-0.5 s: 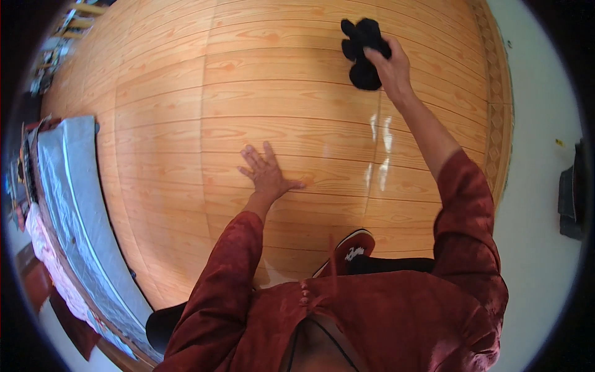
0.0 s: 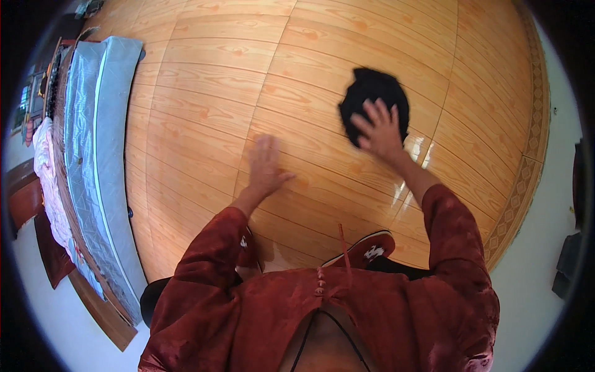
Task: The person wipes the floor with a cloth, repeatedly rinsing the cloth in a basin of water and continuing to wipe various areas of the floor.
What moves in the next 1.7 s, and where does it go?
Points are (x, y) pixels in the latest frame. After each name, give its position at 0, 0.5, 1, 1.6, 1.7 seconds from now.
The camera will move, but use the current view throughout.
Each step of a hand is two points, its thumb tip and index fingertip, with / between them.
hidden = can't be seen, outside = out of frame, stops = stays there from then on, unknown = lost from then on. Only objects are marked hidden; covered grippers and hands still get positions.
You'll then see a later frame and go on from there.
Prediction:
black cloth: (374, 104) (402, 69) (261, 151) (429, 58) (424, 54)
left hand: (292, 175)/(275, 138) (260, 198)/(221, 187) (260, 200)/(219, 187) unknown
right hand: (363, 138)/(356, 118) (404, 64)/(406, 43) (257, 180)/(248, 175) (424, 56)/(423, 38) (419, 51)/(417, 33)

